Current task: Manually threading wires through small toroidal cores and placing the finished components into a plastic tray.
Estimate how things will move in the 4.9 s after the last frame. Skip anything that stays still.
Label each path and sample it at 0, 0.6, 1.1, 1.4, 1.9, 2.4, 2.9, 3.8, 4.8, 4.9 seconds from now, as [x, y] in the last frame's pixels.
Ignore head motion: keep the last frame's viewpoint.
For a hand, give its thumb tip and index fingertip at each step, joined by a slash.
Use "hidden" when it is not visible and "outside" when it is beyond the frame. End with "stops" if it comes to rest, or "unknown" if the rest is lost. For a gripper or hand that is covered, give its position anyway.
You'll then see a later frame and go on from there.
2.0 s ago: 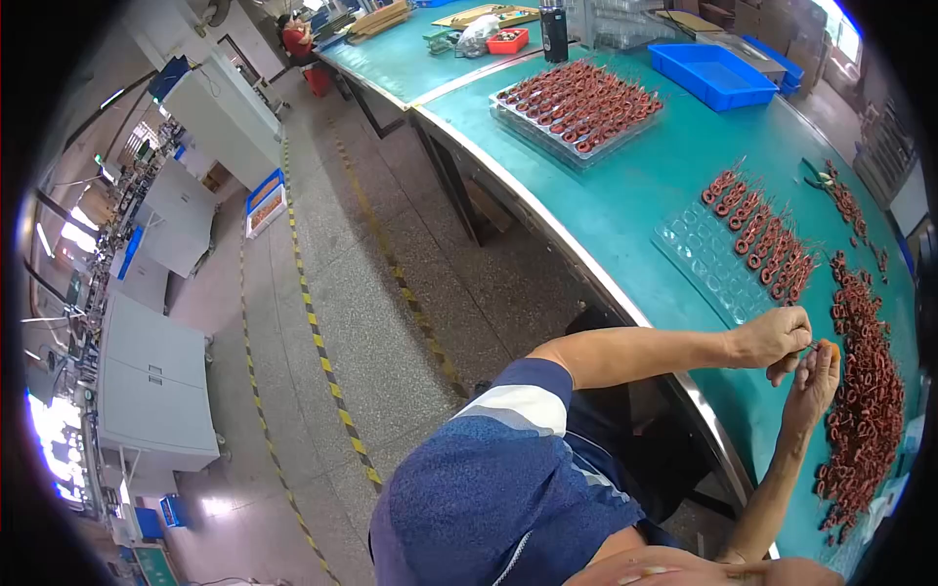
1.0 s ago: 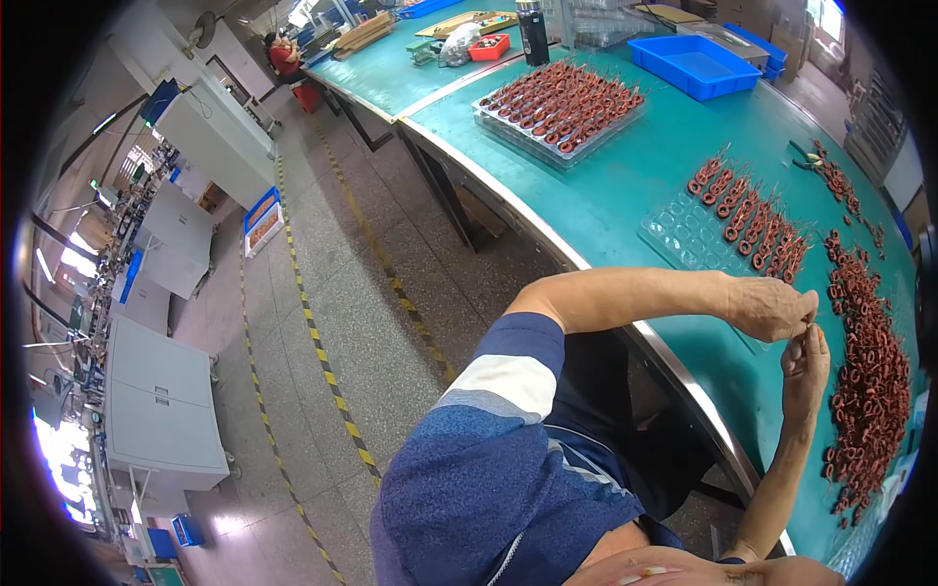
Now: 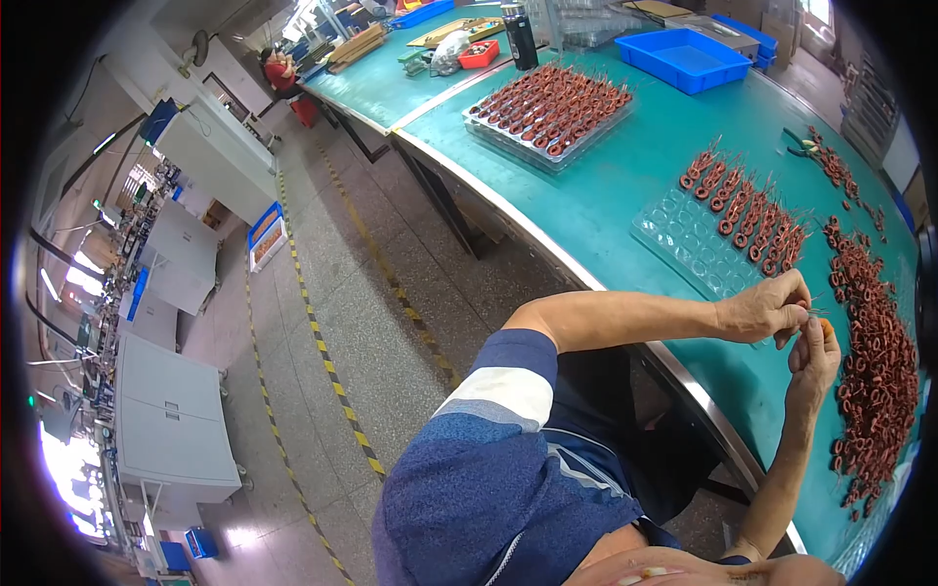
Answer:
copper-wound toroidal coil: [805, 312] [800, 312] [778, 287] [780, 300] [776, 315] [766, 301] [721, 207] hidden [711, 210] [711, 210]
left hand: [805, 315]/[801, 308] [800, 306]/[798, 315] [785, 294]/[784, 278] [784, 304]/[783, 286] [775, 324]/[777, 316] [764, 304]/[769, 302] [720, 199]/[718, 192] [722, 217]/[722, 217] [854, 216]/[854, 218] [851, 213]/[849, 221]
right hand: [818, 318]/[807, 326] [816, 315]/[815, 294] [821, 306]/[806, 297] [819, 318]/[818, 308] [793, 317]/[794, 311] [829, 316]/[827, 302] [816, 314]/[814, 308] [842, 301]/[848, 296] [862, 223]/[859, 215] [860, 223]/[858, 214]

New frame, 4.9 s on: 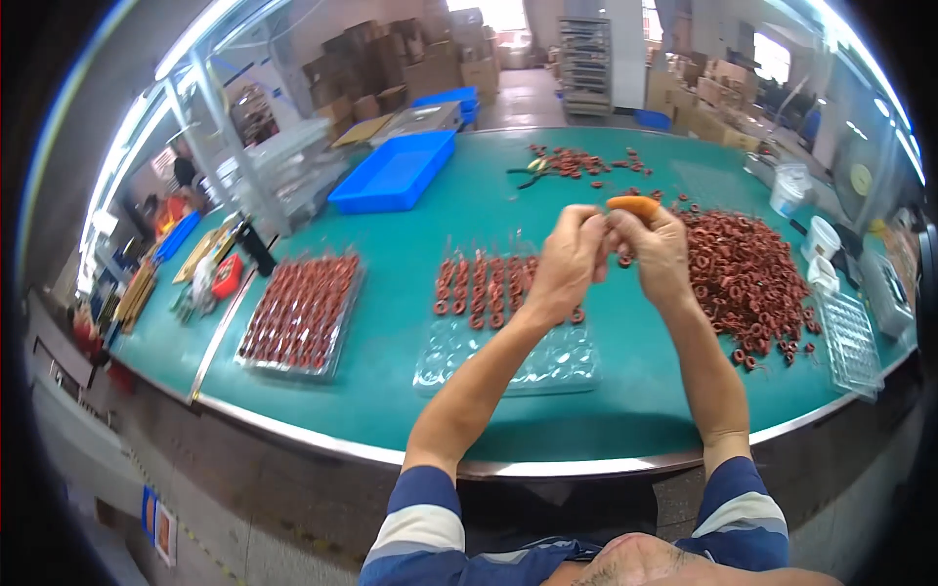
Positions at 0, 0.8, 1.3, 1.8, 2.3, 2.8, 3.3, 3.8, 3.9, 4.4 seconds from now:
copper-wound toroidal coil: [607, 224] [594, 229] [593, 239] [607, 238] [583, 221] [591, 233] [610, 235] [627, 234] [615, 216] [618, 223]
left hand: [606, 217]/[609, 221] [589, 220]/[599, 230] [600, 229]/[603, 236] [608, 240]/[608, 231] [592, 223]/[592, 216] [606, 235]/[603, 231] [618, 228]/[620, 231] [628, 239]/[619, 196] [612, 227]/[601, 190] [615, 223]/[616, 225]
right hand: [620, 214]/[614, 205] [604, 229]/[613, 230] [625, 220]/[615, 239] [625, 222]/[615, 233] [615, 217]/[592, 230] [622, 222]/[619, 231] [635, 219]/[629, 223] [662, 208]/[644, 208] [662, 198]/[635, 191] [659, 207]/[641, 205]

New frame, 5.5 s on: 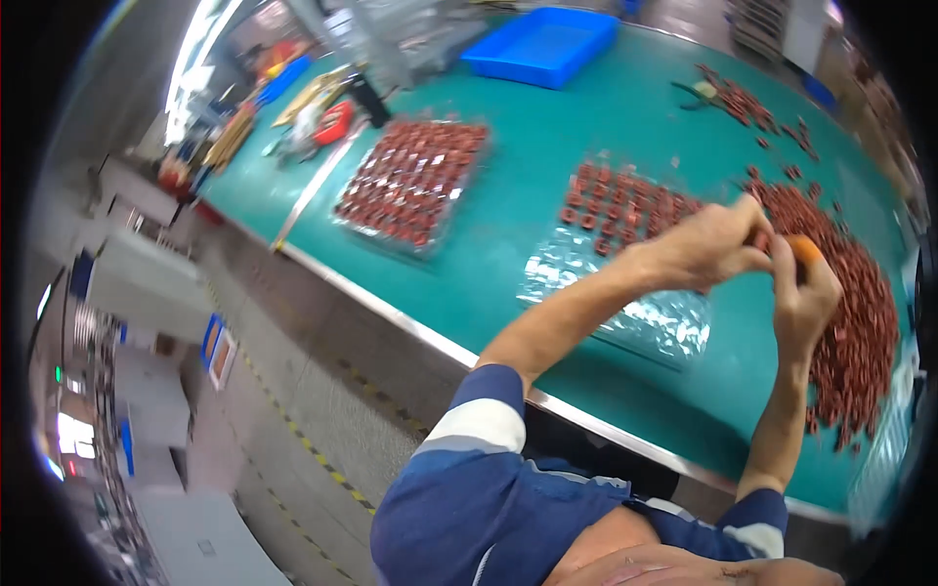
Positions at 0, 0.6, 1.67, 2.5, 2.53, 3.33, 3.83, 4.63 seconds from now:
copper-wound toroidal coil: [762, 242] [764, 211] [751, 205] [750, 209] [749, 209] [591, 224] [578, 229] [586, 243]
left hand: [761, 258]/[754, 228] [750, 205]/[750, 205] [743, 199]/[742, 186] [751, 215]/[746, 194] [750, 215]/[745, 194] [787, 440]/[825, 403] [780, 397]/[796, 385] [778, 365]/[796, 366]
right hand: [780, 235]/[777, 240] [797, 196]/[755, 190] [795, 194]/[779, 199] [796, 209]/[794, 199] [792, 211]/[793, 198] [610, 217]/[614, 212] [588, 221]/[591, 217] [778, 257]/[775, 235]

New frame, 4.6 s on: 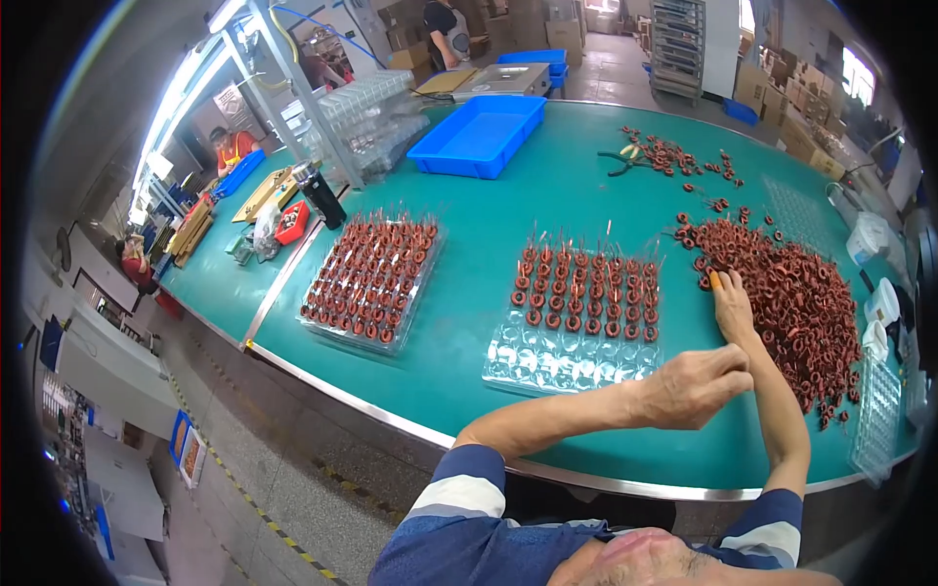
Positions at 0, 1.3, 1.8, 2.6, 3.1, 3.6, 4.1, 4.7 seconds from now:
copper-wound toroidal coil: hidden [706, 277] [704, 269] [682, 254] [685, 264] [708, 274] [691, 266] [694, 262]
left hand: [730, 387]/[745, 383] [704, 272]/[708, 286] [702, 261]/[706, 276] [692, 262]/[697, 248] [693, 273]/[698, 264] [705, 274]/[702, 281] [692, 259]/[694, 264] [687, 289]/[675, 274]
right hand: [721, 294]/[716, 276] [718, 275]/[709, 265] [719, 269]/[721, 260] [715, 246]/[701, 249] [736, 247]/[721, 259] [729, 251]/[719, 260] [744, 239]/[726, 239] [707, 260]/[702, 270]

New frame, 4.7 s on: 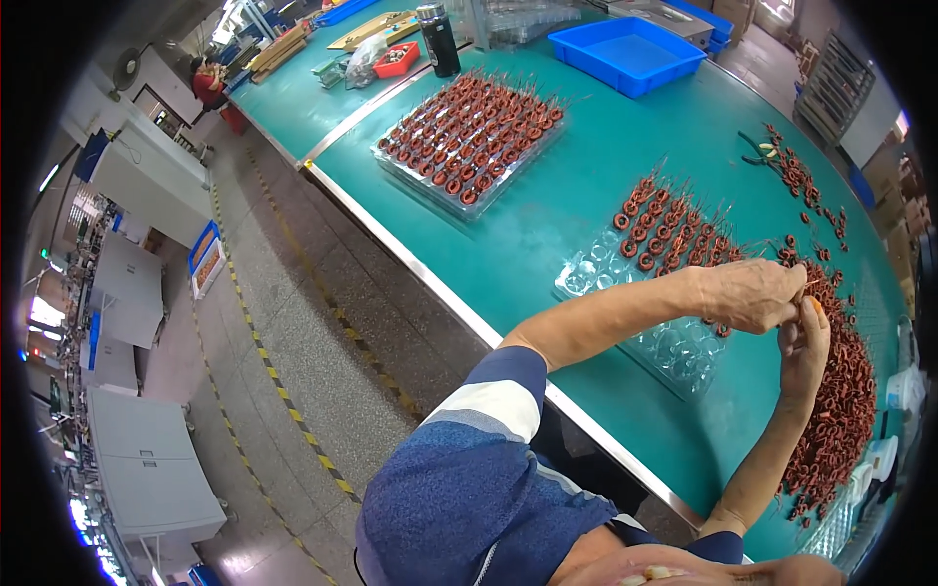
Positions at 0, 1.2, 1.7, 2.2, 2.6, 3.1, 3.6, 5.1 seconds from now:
copper-wound toroidal coil: [800, 294] [821, 308] [808, 296] [809, 306] [797, 313] [804, 313] hidden [688, 334]
left hand: [785, 314]/[781, 294] [787, 292]/[790, 274] [783, 289]/[787, 266] [784, 289]/[786, 273] [780, 299]/[784, 286] [786, 295]/[788, 284] [787, 299]/[791, 289] [683, 322]/[683, 320]
right hand: [809, 300]/[800, 306] [805, 294]/[792, 278] [799, 287]/[789, 285] [809, 285]/[794, 295] [793, 285]/[778, 300] [801, 299]/[799, 304] [806, 291]/[803, 295] [695, 318]/[708, 299]

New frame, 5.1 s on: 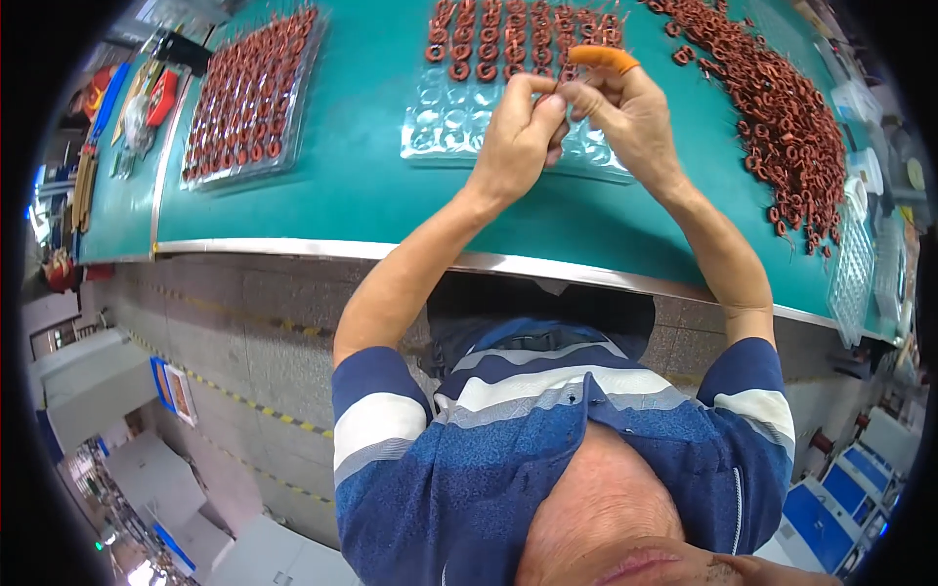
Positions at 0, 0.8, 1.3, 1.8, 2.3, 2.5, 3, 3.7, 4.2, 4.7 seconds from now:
copper-wound toroidal coil: [558, 103] [416, 72] [408, 68] [411, 79] stops
copper-wound toroidal coil: hidden hidden hidden hidden hidden [679, 54] outside outside outside outside
left hand: [559, 99]/[559, 98] [299, 167]/[307, 143] [408, 126]/[402, 119] [411, 140]/[410, 134] [407, 140]/[408, 137] [406, 138]/[406, 135] [623, 6]/outside outside outside outside
right hand: [569, 88]/[573, 62] [445, 63]/[448, 58] [437, 47]/[443, 39] [599, 4]/outside [693, 58]/[694, 39] [693, 67]/[692, 45] [667, 17]/outside outside outside outside

